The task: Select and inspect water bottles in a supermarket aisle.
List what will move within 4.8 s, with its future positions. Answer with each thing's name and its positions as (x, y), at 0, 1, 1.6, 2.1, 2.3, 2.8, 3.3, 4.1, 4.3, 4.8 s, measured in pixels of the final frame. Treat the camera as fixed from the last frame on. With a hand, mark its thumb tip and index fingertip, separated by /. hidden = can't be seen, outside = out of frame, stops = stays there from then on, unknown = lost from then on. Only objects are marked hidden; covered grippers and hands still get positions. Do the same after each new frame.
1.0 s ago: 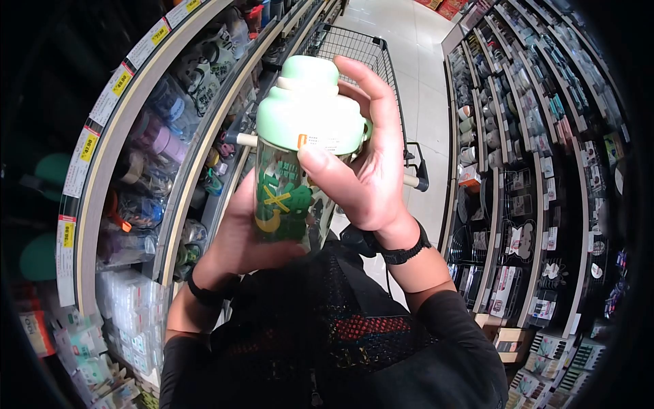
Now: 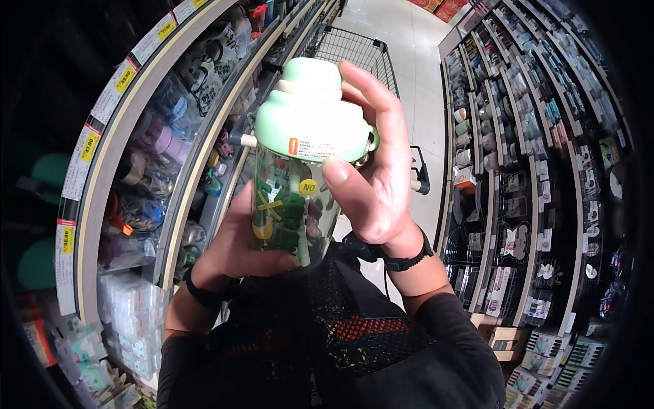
clear water bottle with mint-green lid: (302, 166) (312, 138) (327, 165) (321, 169) (320, 161) (303, 158) (272, 109) (303, 49) (309, 43) (310, 45)
left hand: (294, 269)/(297, 173) (275, 131)/(289, 92) (335, 187)/(317, 115) (267, 169)/(288, 133) (277, 180)/(287, 158) (314, 203)/(279, 140) (309, 172)/(290, 118) (304, 83)/(319, 59) (306, 75)/(326, 56) (309, 72)/(327, 56)
right hand: (322, 166)/(350, 68) (356, 93)/(308, 100) (371, 115)/(322, 120) (364, 117)/(326, 118) (354, 122)/(356, 89) (284, 202)/(328, 90) (294, 156)/(316, 66) (363, 44)/(354, 47) (371, 39)/(360, 45) (362, 50)/(354, 41)

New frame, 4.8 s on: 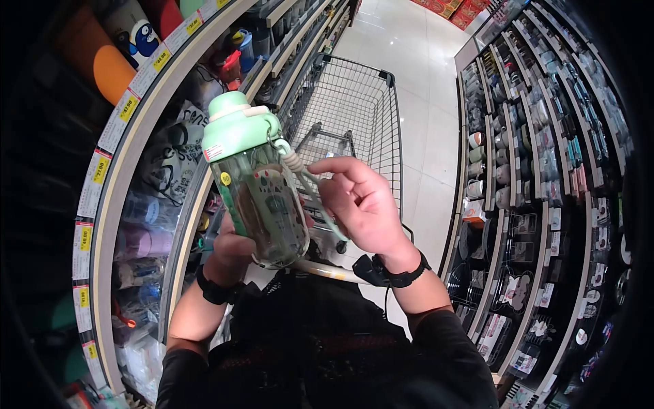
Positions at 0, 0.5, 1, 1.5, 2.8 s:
clear water bottle with mint-green lid: (255, 182) (245, 189) (215, 201) (239, 173) (345, 147)
left hand: (247, 252)/(286, 180) (253, 260)/(258, 184) (227, 269)/(239, 185) (281, 209)/(234, 164) (289, 244)/(280, 222)
right hand: (326, 188)/(316, 169) (285, 183)/(282, 170) (260, 197)/(249, 186) (246, 226)/(273, 122) (350, 161)/(353, 138)

